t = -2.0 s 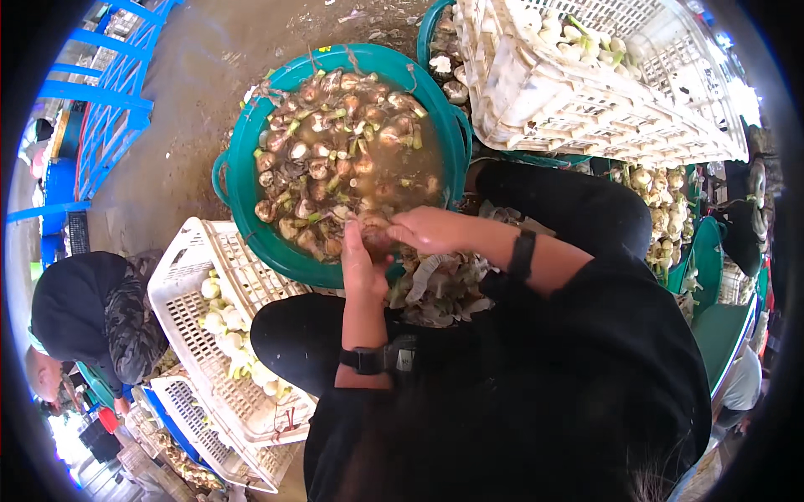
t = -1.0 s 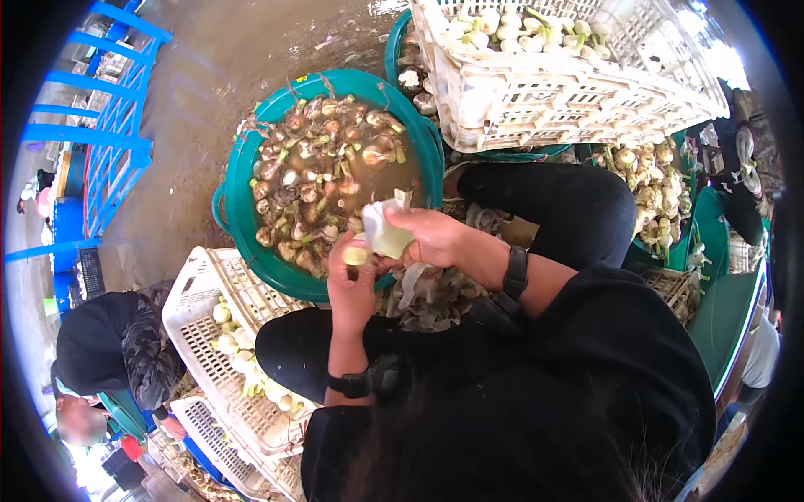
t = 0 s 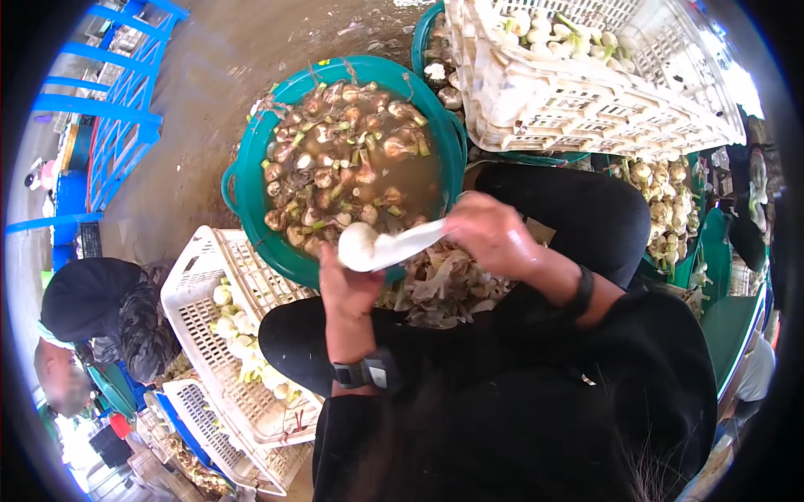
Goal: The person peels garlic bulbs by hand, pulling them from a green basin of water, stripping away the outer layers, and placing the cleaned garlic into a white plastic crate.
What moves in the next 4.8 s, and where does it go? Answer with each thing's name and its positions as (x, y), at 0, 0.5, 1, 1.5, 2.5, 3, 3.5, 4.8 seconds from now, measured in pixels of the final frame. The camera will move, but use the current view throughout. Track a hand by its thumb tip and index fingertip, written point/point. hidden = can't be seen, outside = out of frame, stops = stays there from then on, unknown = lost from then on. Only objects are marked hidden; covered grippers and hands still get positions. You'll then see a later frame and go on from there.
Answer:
garlic bulb: (358, 246) (360, 264) (222, 358) hidden hidden hidden hidden hidden
garlic bulb: (392, 196) (392, 196) (392, 196) (368, 247) (387, 246) (328, 274) hidden hidden
garlic bulb: (396, 147) (396, 147) (396, 147) (396, 147) (396, 147) (396, 147) hidden (432, 221)
left hand: (323, 239)/(353, 225) (324, 240)/(341, 232) (184, 345)/(172, 363) (346, 234)/(360, 227) (366, 250)/(360, 235) (289, 263)/(322, 257) (330, 250)/(340, 244) (390, 223)/(401, 213)
right hand: (455, 229)/(452, 227) (415, 247)/(418, 254) (430, 235)/(423, 217) (370, 221)/(360, 208) (409, 228)/(401, 237) (469, 242)/(469, 215) (373, 182)/(382, 167) (415, 229)/(413, 240)

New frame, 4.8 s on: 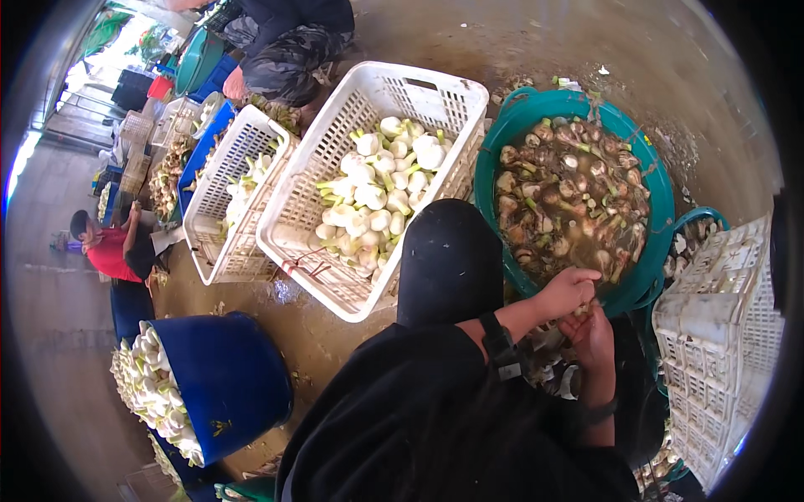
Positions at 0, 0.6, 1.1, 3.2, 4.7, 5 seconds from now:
garlic bulb: (583, 305) (588, 287) (594, 315) hidden hidden hidden
garlic bulb: hidden hidden hidden hidden (581, 262) (553, 253)
strip of garlic skin: hidden hidden hidden hidden (597, 313) (634, 342)
left hand: (592, 281)/(595, 283) (581, 276)/(588, 273) (591, 334)/(605, 307) (523, 371)/(532, 355) (573, 250)/(583, 248) (547, 230)/(562, 243)
right hand: (588, 301)/(580, 304) (609, 303)/(605, 291) (642, 315)/(636, 314) (616, 258)/(618, 253) (616, 319)/(607, 312) (649, 353)/(646, 345)

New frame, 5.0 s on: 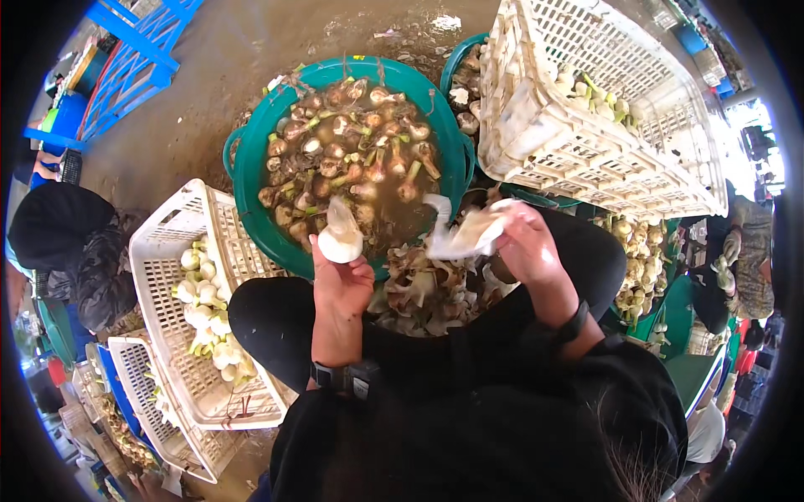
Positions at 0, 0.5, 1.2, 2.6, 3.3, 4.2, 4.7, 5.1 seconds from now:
garlic bulb: (339, 241) (207, 317) hidden hidden hidden hidden hidden hidden
garlic bulb: hidden hidden (369, 241) (199, 323) hidden hidden hidden hidden
garlic bulb: hidden hidden hidden hidden hidden (383, 229) (395, 233) (406, 243)
left hand: (316, 232)/(339, 226) (205, 312)/(221, 293) (361, 217)/(368, 229) (175, 300)/(173, 301) (364, 214)/(363, 214) (372, 205)/(379, 203) (371, 213)/(385, 211) (408, 253)/(397, 227)
right hand: (494, 223)/(483, 221) (388, 263)/(391, 254) (385, 260)/(395, 255) (425, 216)/(436, 199) (399, 182)/(412, 179) (397, 241)/(405, 245) (404, 236)/(401, 241) (413, 243)/(417, 249)

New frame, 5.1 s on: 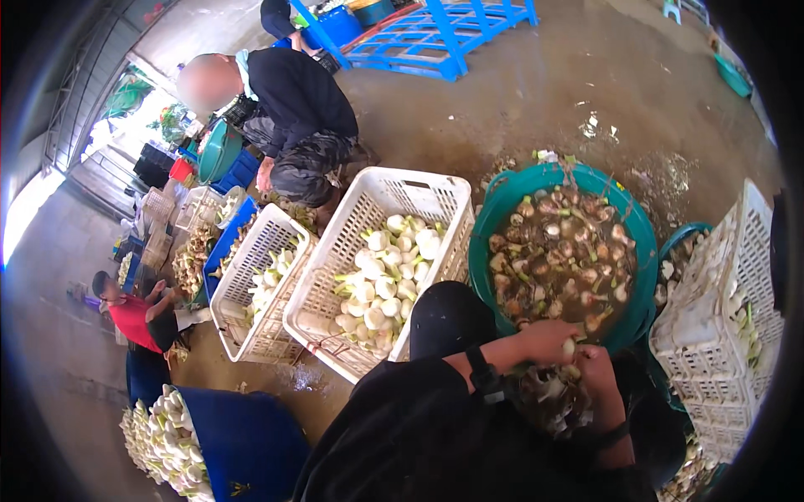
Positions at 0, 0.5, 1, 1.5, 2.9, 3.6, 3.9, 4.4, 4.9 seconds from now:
garlic bulb: (572, 348) (562, 318) (562, 322) (553, 315) hidden hidden hidden hidden hidden
garlic bulb: hidden hidden hidden hidden (554, 360) (538, 316) (530, 316) (539, 318) (416, 289)
left hand: (572, 354)/(576, 332) (554, 305)/(557, 298) (550, 307)/(547, 312) (545, 294)/(555, 305) (552, 381)/(583, 349) (528, 292)/(531, 298) (526, 291)/(529, 295) (528, 298)/(522, 305) (420, 267)/(407, 262)
right hand: (574, 351)/(573, 358) (578, 359)/(575, 355) (561, 335)/(581, 311) (562, 344)/(578, 325) (569, 352)/(555, 357) (589, 387)/(604, 363) (558, 365)/(561, 360) (555, 340)/(564, 341) (590, 319)/(591, 311)

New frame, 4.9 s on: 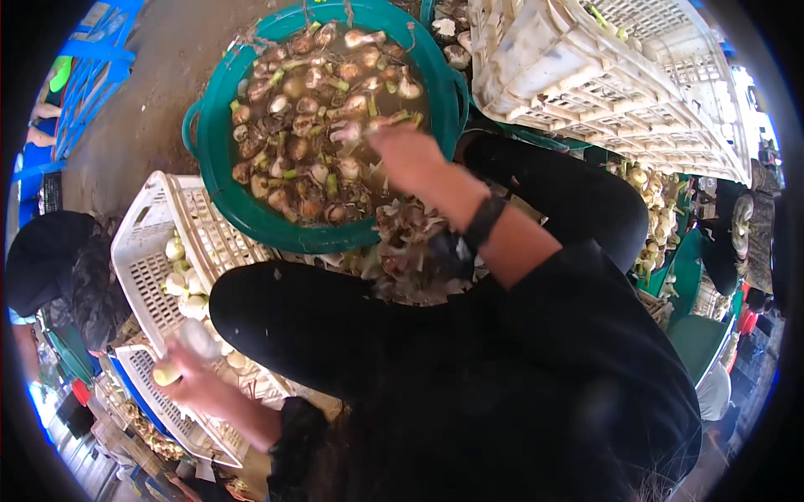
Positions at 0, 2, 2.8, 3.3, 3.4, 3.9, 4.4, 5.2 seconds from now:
garlic bulb: hidden (393, 104) (361, 204) (361, 198) (346, 197) (340, 215) hidden hidden
left hand: (174, 329)/(170, 330) (163, 338)/(158, 335) (353, 177)/(365, 174) (360, 211)/(370, 192) (337, 199)/(338, 181) (279, 198)/(312, 190) (308, 194)/(323, 194) (367, 183)/(374, 177)
right hand: (392, 150)/(386, 141) (417, 166)/(419, 146) (376, 203)/(381, 219) (388, 173)/(375, 190) (399, 182)/(382, 195) (416, 203)/(403, 205) (359, 142)/(370, 131) (395, 194)/(398, 198)

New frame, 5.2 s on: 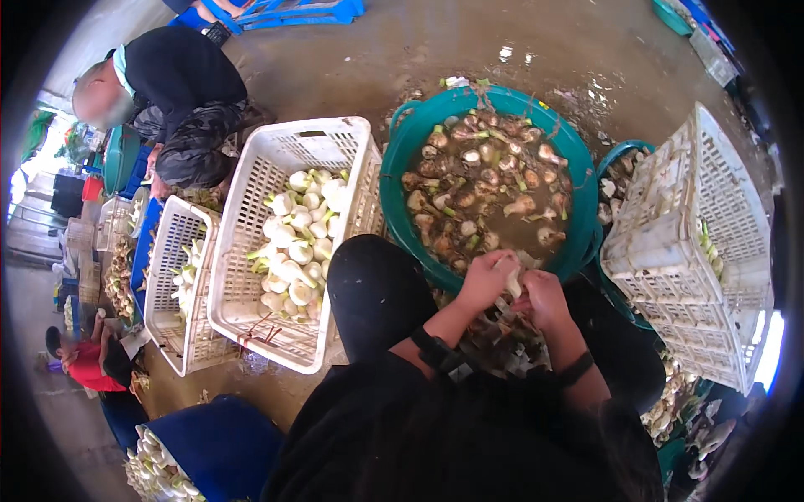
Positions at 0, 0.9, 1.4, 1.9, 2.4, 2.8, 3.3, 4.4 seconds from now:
garlic bulb: (513, 279) (472, 244) (489, 281) (467, 253) (743, 177) hidden hidden hidden
garlic bulb: (548, 236) (548, 236) (548, 236) (548, 236) (548, 236) (520, 251) (522, 274) (495, 254)
left hand: (515, 259)/(516, 259) (444, 232)/(471, 234) (485, 248)/(482, 258) (456, 222)/(460, 232) (455, 229)/(470, 240) (500, 243)/(496, 254) (520, 252)/(526, 256) (478, 242)/(484, 237)
right hand: (522, 279)/(520, 284) (604, 300)/(580, 293) (514, 273)/(505, 264) (503, 327)/(504, 319) (578, 205)/(566, 199) (535, 260)/(536, 259) (528, 273)/(521, 282) (544, 332)/(538, 312)

